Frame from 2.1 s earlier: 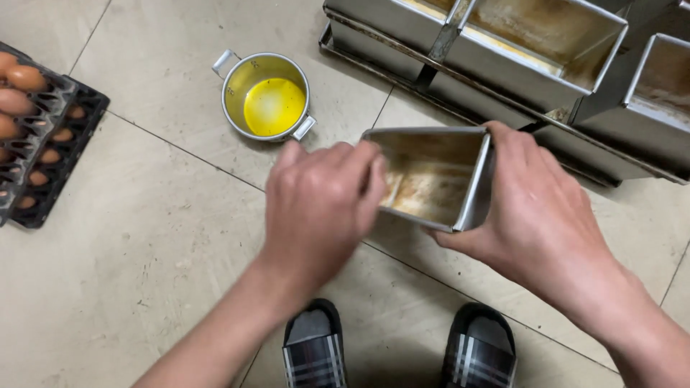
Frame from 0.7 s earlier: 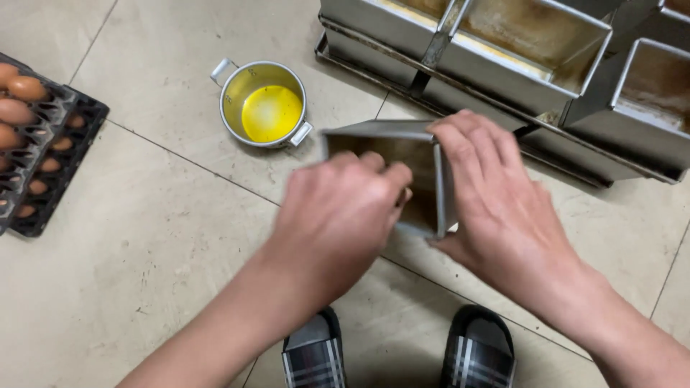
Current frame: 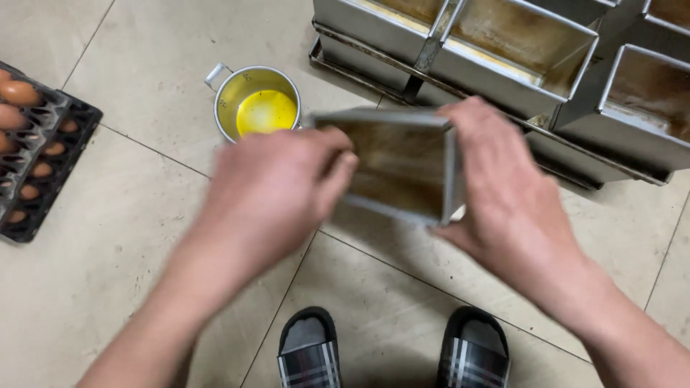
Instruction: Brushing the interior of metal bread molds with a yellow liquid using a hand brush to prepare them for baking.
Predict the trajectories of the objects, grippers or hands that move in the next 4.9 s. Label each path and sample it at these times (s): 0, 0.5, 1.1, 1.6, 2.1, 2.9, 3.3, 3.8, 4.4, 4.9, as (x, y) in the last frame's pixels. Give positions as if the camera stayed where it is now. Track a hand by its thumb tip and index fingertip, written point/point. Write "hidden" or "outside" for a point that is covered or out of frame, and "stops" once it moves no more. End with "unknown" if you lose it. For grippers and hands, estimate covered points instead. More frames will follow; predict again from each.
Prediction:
metal bread mold: (386, 167) (425, 144) (404, 155) (436, 124) (439, 93) (485, 83) (494, 77) (481, 83) (468, 87) (455, 91)
wooden-handled brush: (306, 139) (262, 109) (234, 95) (258, 98) (476, 163) (546, 208) (525, 191) (514, 212) (510, 202) (526, 201)
left hand: (349, 157)/(348, 167) (254, 88)/(251, 84) (238, 100)/(239, 95) (253, 115)/(254, 106) (477, 202)/(481, 176) (513, 227)/(540, 203) (524, 252)/(549, 228) (539, 290)/(535, 272) (520, 239)/(526, 229) (535, 273)/(552, 267)
right hand: (418, 222)/(445, 115) (435, 215)/(505, 149) (414, 217)/(470, 164) (424, 211)/(521, 149) (489, 174)/(533, 147) (569, 194)/(583, 154) (584, 155)/(585, 122) (508, 148)/(595, 143) (521, 144)/(575, 139) (484, 154)/(569, 129)

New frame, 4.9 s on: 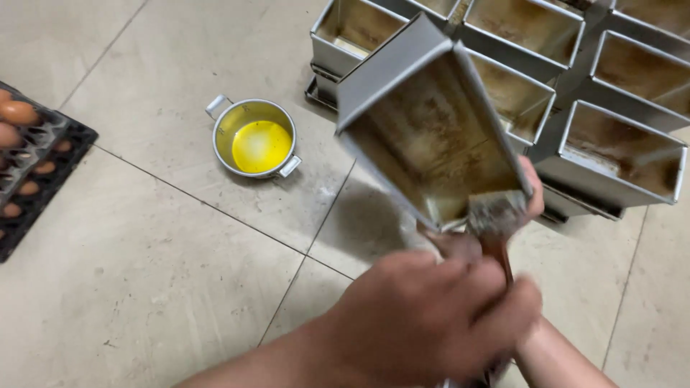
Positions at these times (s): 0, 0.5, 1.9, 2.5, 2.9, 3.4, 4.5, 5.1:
metal bread mold: (433, 129) (399, 161) (359, 199) (367, 191) (377, 187) (385, 183) (371, 182) (368, 180)
wooden-handled brush: (494, 228) (239, 133) (399, 236) (402, 238) (391, 224) (379, 225) (356, 193) (366, 207)
left hand: (502, 291)/(516, 286) (231, 119)/(228, 112) (392, 265)/(384, 267) (381, 285)/(388, 289) (341, 250)/(393, 249) (366, 253)/(384, 241) (309, 227)/(335, 236) (285, 217)/(316, 228)
right hand: (460, 186)/(531, 166) (404, 230)/(468, 168) (398, 260)/(416, 196) (409, 255)/(433, 187) (410, 252)/(443, 181) (415, 240)/(451, 176) (403, 243)/(437, 173) (406, 247)/(437, 173)

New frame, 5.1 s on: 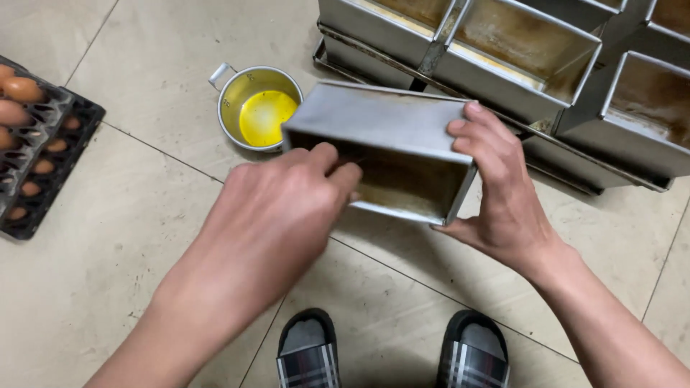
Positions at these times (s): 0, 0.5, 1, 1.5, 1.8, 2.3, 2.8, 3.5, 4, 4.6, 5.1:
metal bread mold: (381, 151) (379, 155) (375, 158) (371, 253) (373, 258) (373, 237) (371, 231) (377, 263) (388, 267) (404, 274) (422, 263)
wooden-handled brush: (378, 180) (388, 195) (413, 224) (380, 177) (374, 190) (261, 106) (221, 51) (394, 224) (378, 218) hidden hidden
left hand: (290, 192)/(323, 204) (380, 238)/(374, 236) (403, 289)/(399, 285) (379, 184)/(393, 179) (372, 184)/(380, 193) (256, 86)/(256, 82) (197, 40)/(208, 50) (404, 227)/(393, 242) (405, 219)/(399, 237) (424, 254)/(411, 264) (410, 229)/(405, 243)
right hand: (421, 225)/(459, 142) (415, 220)/(453, 141) (414, 227)/(449, 139) (429, 261)/(407, 187) (431, 264)/(405, 192) (419, 248)/(415, 187) (418, 238)/(414, 183) (425, 264)/(407, 191) (441, 262)/(416, 193) (448, 276)/(423, 192) (472, 265)/(442, 187)

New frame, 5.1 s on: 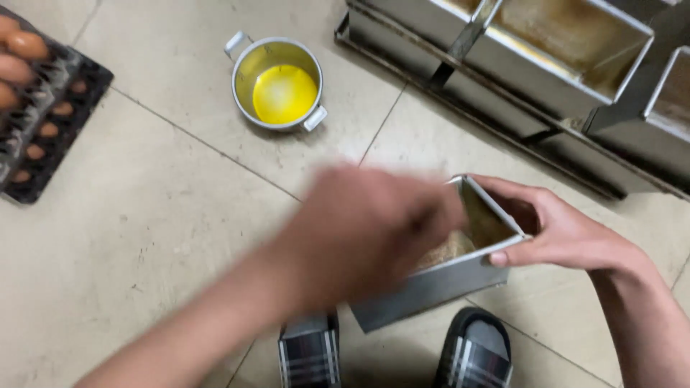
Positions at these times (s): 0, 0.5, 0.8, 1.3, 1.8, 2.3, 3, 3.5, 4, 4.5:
metal bread mold: (437, 257) (440, 252) (452, 252) (456, 248) (452, 261) (451, 281) (419, 288) (456, 274) (467, 272) (435, 284)
wooden-handled brush: hidden (398, 193) (390, 203) (379, 218) hidden hidden hidden hidden hidden (414, 205)
left hand: (439, 221)/(433, 235) (430, 174)/(414, 218) (425, 218)/(416, 244) (400, 200)/(377, 242) (407, 239)/(402, 254) (459, 271)/(436, 280) (451, 199)/(448, 221) (459, 285)/(441, 291) (433, 265)/(406, 275) (446, 202)/(433, 228)
right hand: (492, 263)/(463, 180) (499, 264)/(467, 180) (512, 263)/(478, 181) (521, 258)/(488, 179) (519, 276)/(478, 184) (508, 279)/(465, 195) (484, 289)/(437, 212) (517, 275)/(473, 191) (530, 277)/(493, 192) (506, 287)/(459, 201)

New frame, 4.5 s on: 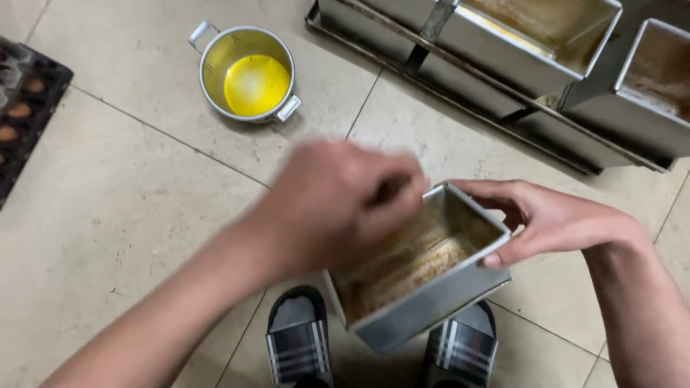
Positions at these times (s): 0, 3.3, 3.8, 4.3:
metal bread mold: (650, 84) (504, 164) (380, 169) (386, 157)
wooden-handled brush: (386, 192) (257, 79) (226, 31) (280, 88)
left hand: (417, 187)/(407, 215) (255, 65)/(256, 65) (206, 18)/(215, 16) (255, 86)/(272, 91)
right hand: (485, 268)/(439, 185) (517, 210)/(563, 131) (407, 209)/(456, 141) (395, 212)/(455, 146)

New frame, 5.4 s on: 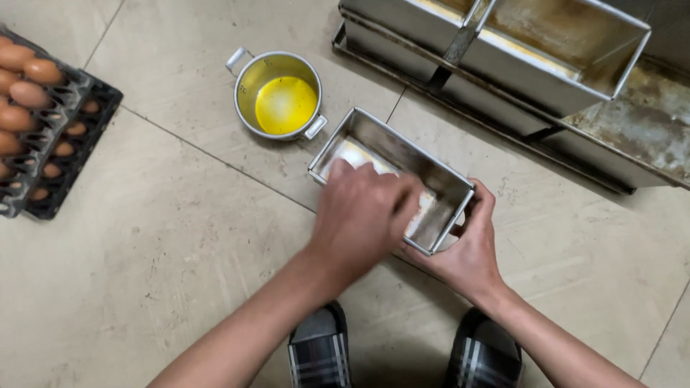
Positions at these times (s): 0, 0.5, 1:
left hand: (419, 187)/(411, 201) (411, 179)/(404, 196) (405, 186)/(393, 210)
right hand: (402, 247)/(467, 182) (403, 251)/(470, 183) (417, 238)/(480, 178)

